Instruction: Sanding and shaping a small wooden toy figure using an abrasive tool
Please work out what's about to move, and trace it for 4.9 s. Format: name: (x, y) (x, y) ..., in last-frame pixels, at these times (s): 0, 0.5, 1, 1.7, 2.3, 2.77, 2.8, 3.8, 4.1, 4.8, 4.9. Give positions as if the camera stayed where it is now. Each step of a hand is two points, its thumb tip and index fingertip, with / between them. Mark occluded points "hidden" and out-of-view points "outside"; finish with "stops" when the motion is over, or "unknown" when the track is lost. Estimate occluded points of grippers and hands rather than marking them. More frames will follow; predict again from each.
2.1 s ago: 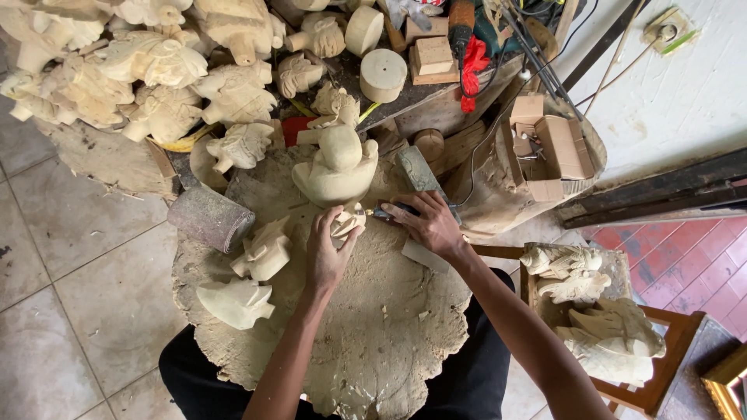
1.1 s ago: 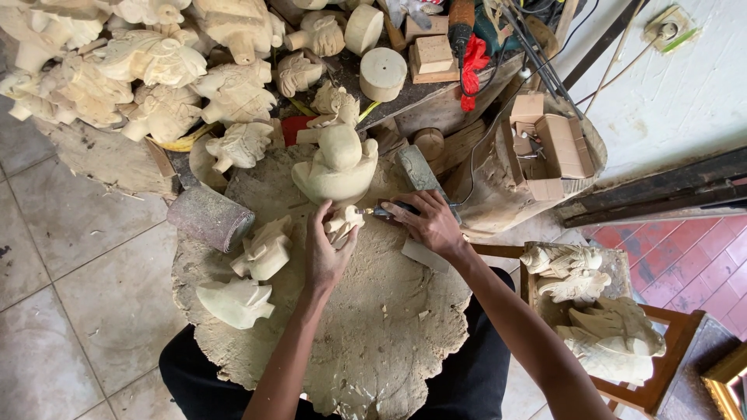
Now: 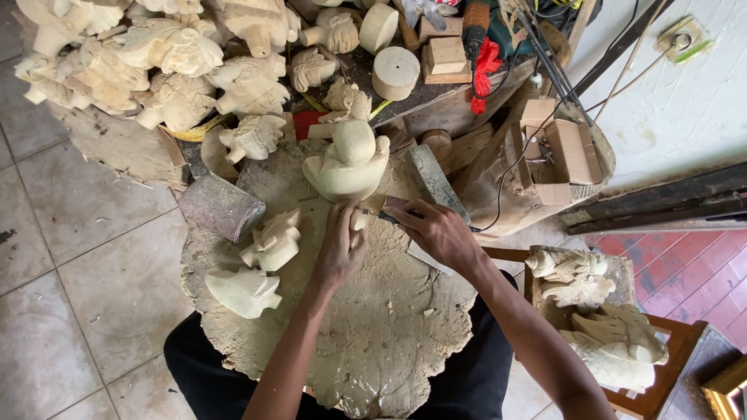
right hand: (402, 225)/(393, 216) (402, 228)/(390, 215) (399, 229)/(387, 218) (402, 235)/(395, 229) (402, 239)/(400, 237) (402, 232)/(391, 222) (403, 232)/(392, 222) (401, 233)/(388, 218) (401, 230)/(387, 212) (396, 230)/(384, 216) (395, 234)/(381, 222)

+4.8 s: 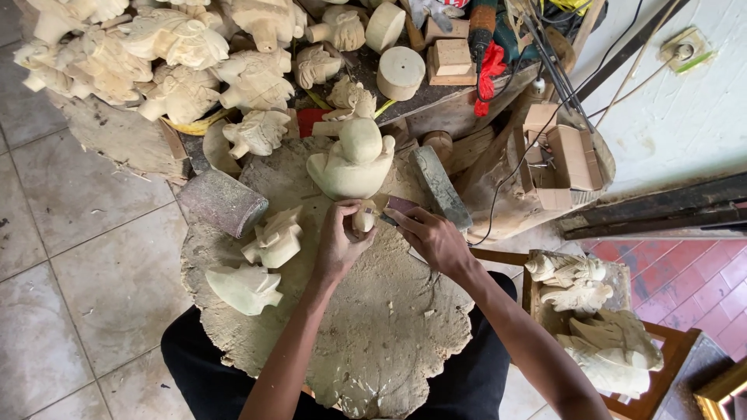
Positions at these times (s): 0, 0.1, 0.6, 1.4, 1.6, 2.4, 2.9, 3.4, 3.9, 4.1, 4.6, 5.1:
small carved wooden figure: (362, 219) (363, 221) (364, 221) (369, 225) (374, 226) (380, 225) (379, 223) (381, 222) (382, 221) (382, 221) (379, 221) (373, 223)
corded rotary sanding tool: (404, 228) (401, 232) (401, 233) (412, 223) (413, 222) (416, 223) (419, 227) (417, 227) (416, 230) (418, 231) (421, 219) (411, 228)
left hand: (376, 232)/(359, 207) (380, 231)/(360, 205) (379, 233)/(360, 206) (381, 235)/(374, 212) (381, 237)/(377, 207) (386, 240)/(382, 212) (385, 241)/(381, 213) (385, 241)/(379, 212) (385, 242)/(379, 212) (385, 238)/(379, 211) (378, 220)/(367, 220) (376, 244)/(359, 200)
right hand: (400, 230)/(389, 216) (400, 235)/(386, 222) (400, 238)/(389, 230) (412, 228)/(404, 212) (414, 227)/(407, 214) (416, 228)/(405, 213) (420, 233)/(407, 222) (416, 232)/(405, 221) (415, 235)/(403, 224) (417, 235)/(405, 224) (425, 226)/(415, 210) (412, 233)/(400, 220)

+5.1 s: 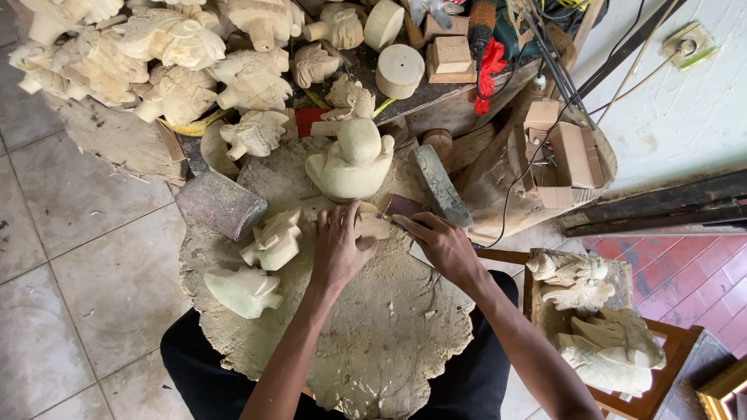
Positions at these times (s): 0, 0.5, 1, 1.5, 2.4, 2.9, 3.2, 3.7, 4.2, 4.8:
left hand: (375, 245)/(357, 201) (383, 247)/(359, 211) (390, 241)/(355, 216) (391, 241)/(354, 217) (393, 240)/(353, 218) (389, 239)/(355, 219) stops
right hand: (411, 234)/(398, 221) (402, 239)/(387, 226) (404, 241)/(390, 233) (403, 243)/(391, 230) (404, 239)/(386, 225) (400, 235)/(386, 223) (394, 232)/(384, 221) (397, 229)/(381, 215) (403, 237)/(389, 223) (410, 231)/(396, 215)

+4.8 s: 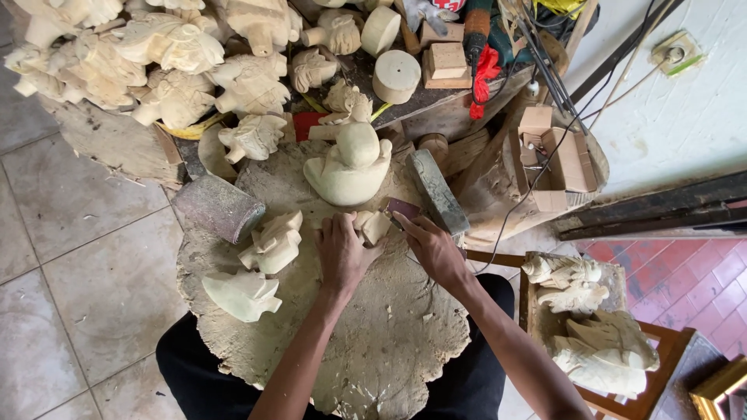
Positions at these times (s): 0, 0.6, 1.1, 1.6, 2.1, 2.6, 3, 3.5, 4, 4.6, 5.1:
small carved wooden figure: (371, 226) (372, 226) (373, 225) (371, 214) (368, 212) (371, 214) (371, 213) (371, 212) (367, 210) (369, 219) (366, 222)
left hand: (386, 246)/(354, 219) (383, 243)/(353, 219) (382, 233)/(360, 216) (379, 230)/(362, 204) (372, 228)/(361, 199) (374, 229)/(364, 201) (376, 227)/(366, 199) (379, 226)/(365, 199) (375, 225)/(360, 196) (378, 233)/(360, 204) (382, 239)/(362, 203)
right hand: (408, 235)/(395, 218) (412, 236)/(400, 215) (412, 237)/(403, 216) (415, 228)/(407, 205) (407, 235)/(398, 215) (409, 231)/(394, 211) (411, 232)/(397, 212) (406, 241)/(393, 223) (402, 240)/(391, 222) (406, 236)/(398, 220) (407, 233)/(401, 214)

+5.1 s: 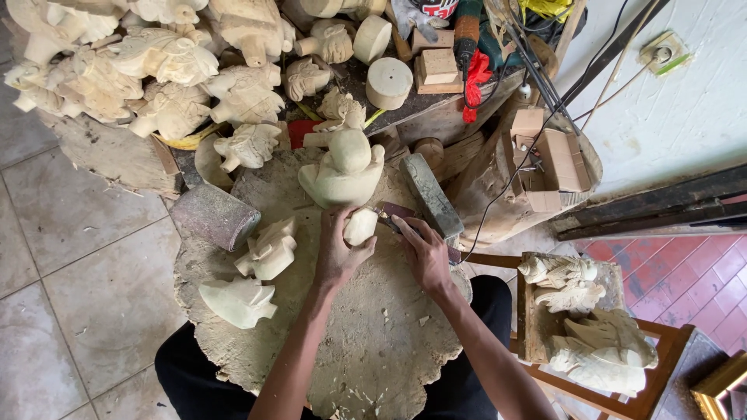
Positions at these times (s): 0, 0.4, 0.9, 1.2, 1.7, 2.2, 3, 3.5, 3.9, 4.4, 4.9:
right hand: (400, 236)/(394, 218) (399, 234)/(394, 216) (398, 237)/(392, 219) (397, 237)/(392, 220) (397, 242)/(388, 224) (400, 236)/(390, 219) (394, 241)/(386, 224) (394, 249)/(385, 235) (392, 242)/(384, 225) (392, 243)/(384, 226) (390, 246)/(383, 232)

